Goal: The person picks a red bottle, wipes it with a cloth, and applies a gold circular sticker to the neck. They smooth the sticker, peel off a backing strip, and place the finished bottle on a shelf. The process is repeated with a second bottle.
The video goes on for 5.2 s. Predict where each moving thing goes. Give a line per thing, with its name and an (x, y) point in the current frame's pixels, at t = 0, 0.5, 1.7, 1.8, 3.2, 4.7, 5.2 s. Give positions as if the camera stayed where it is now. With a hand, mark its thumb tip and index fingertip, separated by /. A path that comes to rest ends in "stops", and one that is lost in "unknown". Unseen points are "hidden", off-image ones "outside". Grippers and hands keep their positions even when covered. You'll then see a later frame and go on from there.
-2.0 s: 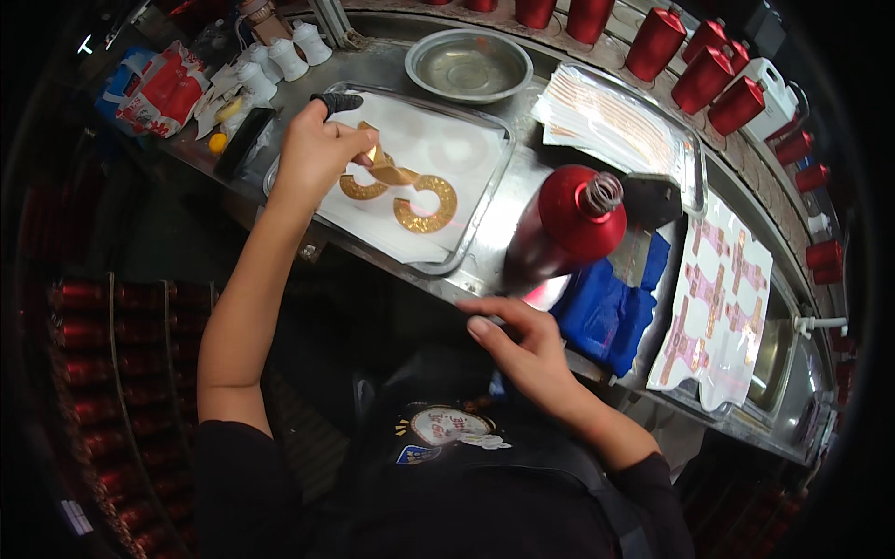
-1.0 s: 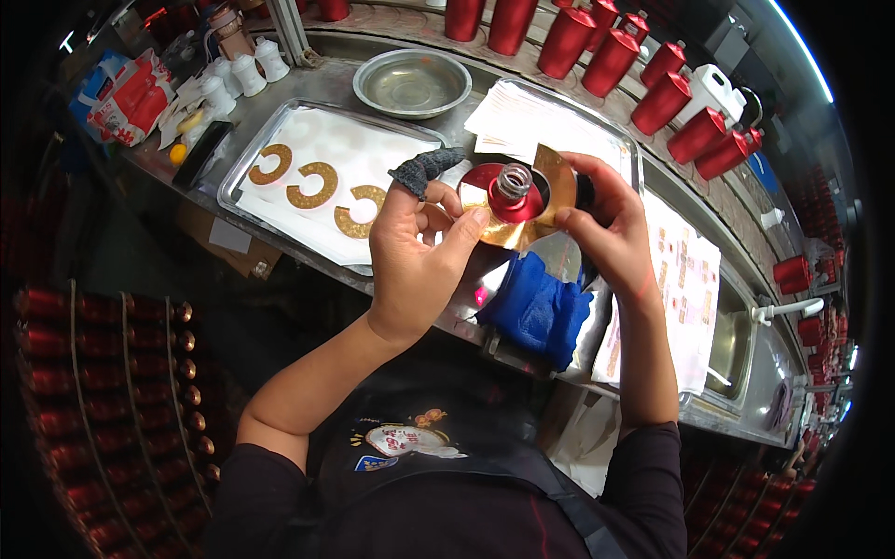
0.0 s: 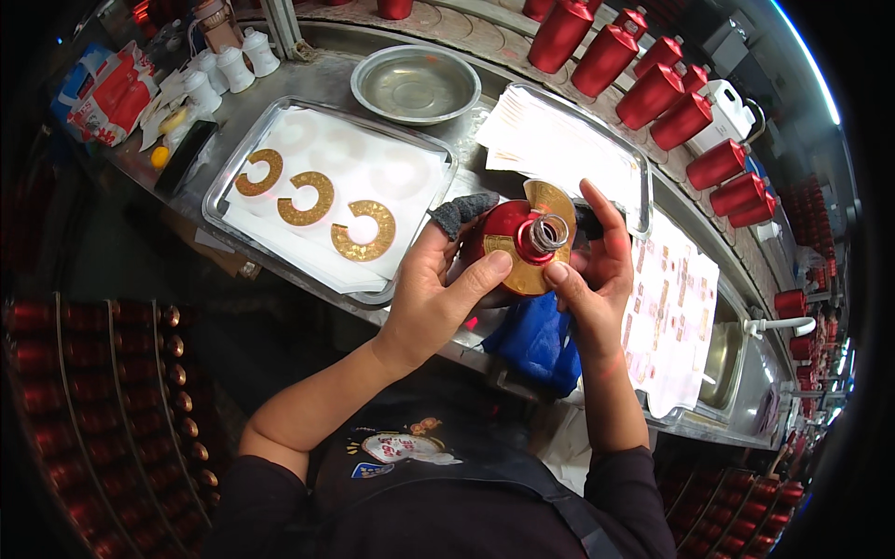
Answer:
red bottle: (515, 249) (512, 251) (513, 257) (513, 257) (514, 252) (500, 245) (495, 267)
gold C-shaped sticker: (531, 274) (526, 274) (526, 275) (526, 276) (526, 273) (502, 250) (498, 270)
left hand: (506, 258)/(493, 204) (501, 259)/(490, 202) (510, 265)/(492, 204) (511, 266)/(493, 204) (503, 305)/(488, 241) (527, 283)/(493, 197) (506, 314)/(499, 210)
right hand: (548, 267)/(579, 191) (554, 255)/(571, 189) (553, 254)/(573, 186) (553, 255)/(573, 186) (535, 261)/(570, 189) (542, 232)/(555, 167) (543, 245)/(562, 176)

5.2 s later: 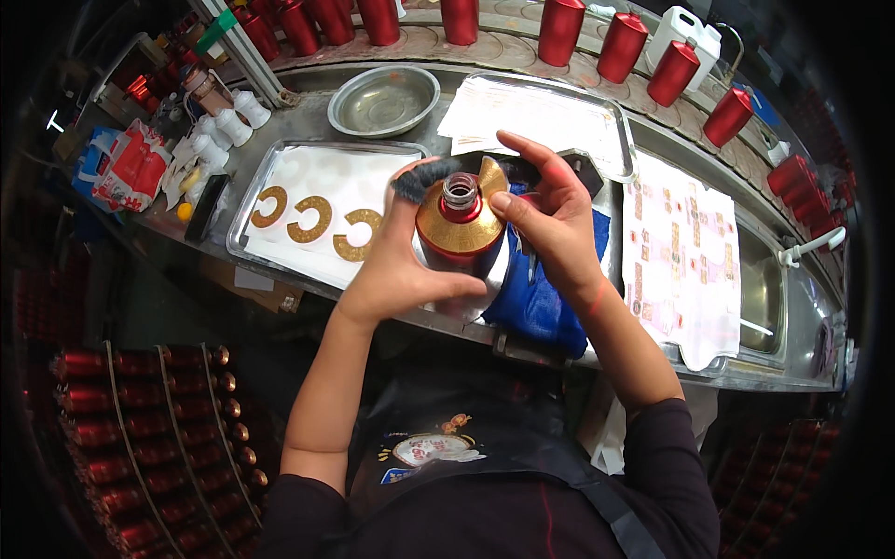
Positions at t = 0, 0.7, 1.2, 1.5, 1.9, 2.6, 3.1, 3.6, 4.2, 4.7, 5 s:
gold C-shaped sticker: (463, 232) (465, 236) (469, 246) (483, 228) stops
dark blue squeegee: hidden hidden hidden (532, 254) (533, 252) (541, 251) (542, 206) (553, 217) (537, 277) (532, 277) (528, 277)
left hand: (483, 273)/(454, 181) (476, 282)/(462, 182) (463, 232)/(460, 183) (461, 240)/(453, 182) (463, 244)/(454, 184) (464, 234)/(458, 184) (471, 236)/(461, 186) (471, 234)/(463, 188) (463, 235)/(455, 183) stops
right hand: (493, 197)/(501, 135) (497, 213)/(506, 149) (493, 217)/(488, 187) (480, 253)/(490, 197) (482, 248)/(487, 199) (529, 254)/(544, 207) (533, 192)/(543, 177) (553, 191)/(540, 178) (508, 232)/(510, 229) (512, 232)/(514, 224) (505, 226)/(510, 225)

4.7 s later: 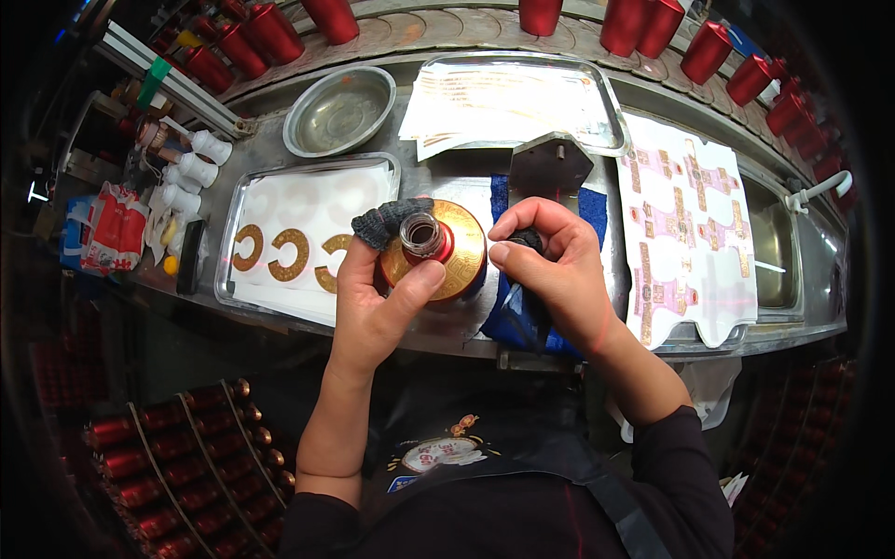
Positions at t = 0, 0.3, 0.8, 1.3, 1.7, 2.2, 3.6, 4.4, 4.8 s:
gold C-shaped sticker: (464, 256) (463, 255) (464, 259) (465, 252) (459, 266) (461, 248) (459, 261) (453, 268) (445, 265)
dark blue squeegee: (522, 296) (517, 297) (513, 306) (510, 306) (506, 302) (509, 311) (540, 265) (517, 248) (519, 242)
left hand: (437, 267)/(419, 205) (433, 269)/(421, 205) (440, 266)/(422, 205) (455, 257)/(430, 202) (443, 261)/(427, 203) (445, 263)/(424, 202) (456, 298)/(415, 203) (458, 298)/(422, 208) (466, 301)/(427, 213)
right hand: (492, 249)/(494, 238) (483, 244)/(489, 240) (481, 264)/(490, 245) (477, 243)/(484, 242) (463, 242)/(481, 224) (461, 271)/(476, 223) (527, 251)/(538, 211) (497, 227)/(518, 201) (501, 245)/(506, 226)

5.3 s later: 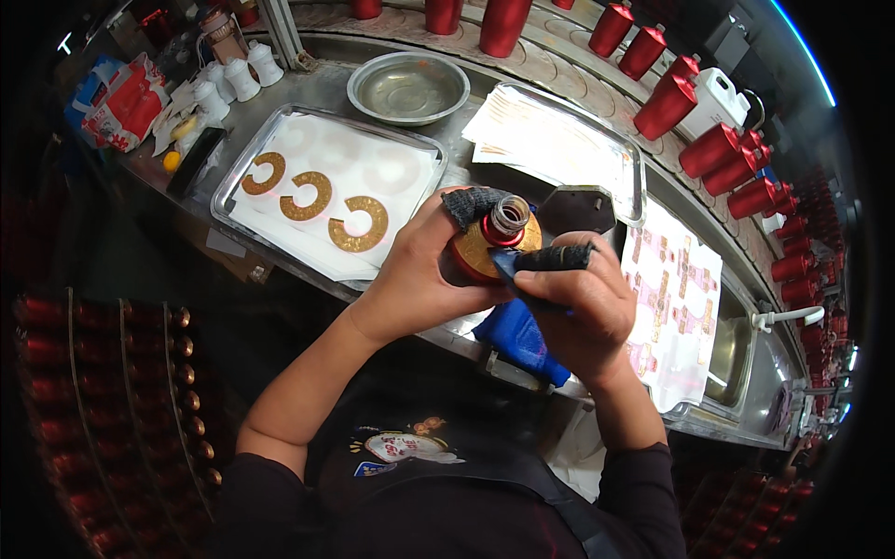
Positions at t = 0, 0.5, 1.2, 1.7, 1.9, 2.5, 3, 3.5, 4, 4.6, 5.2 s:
red bottle: (492, 243) (500, 240) (492, 233) (502, 240) (508, 232) (504, 237) (489, 236) (475, 238) (466, 235) (456, 243) (469, 254)
gold C-shaped sticker: (482, 252) (490, 245) (492, 235) (499, 238) (503, 242) (492, 246) (478, 242) (477, 251) (471, 248) (458, 258) (470, 271)
dark blue squeegee: (529, 271) (529, 268) (548, 269) (539, 266) (537, 267) (532, 274) (523, 269) (475, 307) (525, 284) (528, 208) (545, 224)
left hand: (501, 292)/(494, 207) (515, 277)/(494, 204) (518, 279)/(473, 177) (518, 291)/(502, 199) (518, 283)/(502, 198) (518, 277)/(491, 194) (514, 300)/(489, 206) (497, 271)/(461, 201) (500, 274)/(455, 203) (465, 297)/(459, 207) (483, 306)/(477, 216)
right hand: (525, 287)/(524, 275) (521, 292)/(516, 281) (526, 267)/(542, 260) (522, 271)/(535, 261) (519, 271)/(533, 261) (511, 278)/(526, 265) (507, 277)/(521, 264) (472, 324)/(466, 311) (501, 286)/(521, 265) (515, 201)/(526, 192) (527, 221)/(542, 214)

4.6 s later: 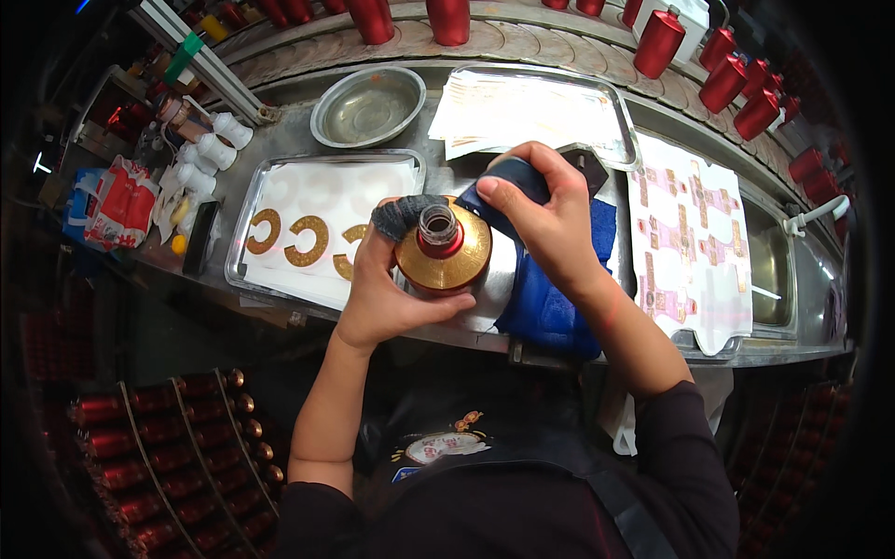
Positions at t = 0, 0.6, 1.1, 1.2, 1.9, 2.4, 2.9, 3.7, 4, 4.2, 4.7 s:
red bottle: (443, 250) (459, 257) (465, 263) (469, 262) (493, 265) (491, 262) (477, 250) (480, 226) (479, 236) (468, 238) (471, 248)
gold C-shaped sticker: (450, 264) (464, 274) (470, 283) (471, 280) (488, 280) (491, 279) (483, 266) (488, 234) (484, 242) (474, 248) (476, 265)
dark blue squeegee: (503, 193) (523, 205) (544, 240) (537, 221) (440, 184) (525, 157) (544, 181) (488, 286) (491, 328) (521, 301) (569, 222)
left hand: (468, 299)/(436, 214) (487, 303)/(454, 219) (504, 324)/(443, 220) (499, 316)/(450, 224) (503, 318)/(433, 200) (505, 318)/(465, 213) (506, 298)/(451, 214) (505, 266)/(446, 211) (510, 273)/(440, 216) (507, 276)/(437, 220) (496, 306)/(443, 215)
right hand: (487, 191)/(497, 178) (502, 208)/(518, 196) (519, 233)/(533, 220) (514, 222)/(529, 207) (436, 218)/(434, 187) (500, 162)/(515, 151) (528, 190)/(532, 173) (495, 297)/(475, 285) (495, 330)/(480, 337) (509, 302)/(513, 297) (574, 196)/(565, 192)

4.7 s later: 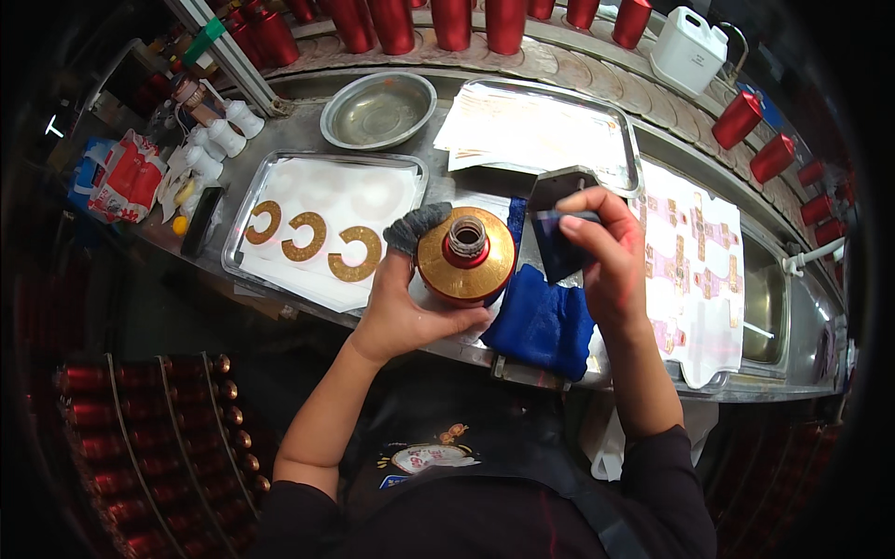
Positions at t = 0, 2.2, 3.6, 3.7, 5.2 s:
red bottle: (464, 260) (557, 308) (562, 284) stops
gold C-shaped sticker: (467, 277) hidden (577, 208) stops
dark blue squeegee: (564, 243) (591, 393) (611, 358) (620, 344) (617, 315)
left hand: (484, 319)/(440, 224) (599, 289)/(535, 247) (556, 261)/(511, 217) (543, 232)/(500, 196) (451, 90)/(442, 82)
right hand: (570, 218)/(562, 213) (551, 388)/(601, 324) (572, 378)/(599, 309) (578, 374)/(605, 308) (599, 336)/(613, 295)

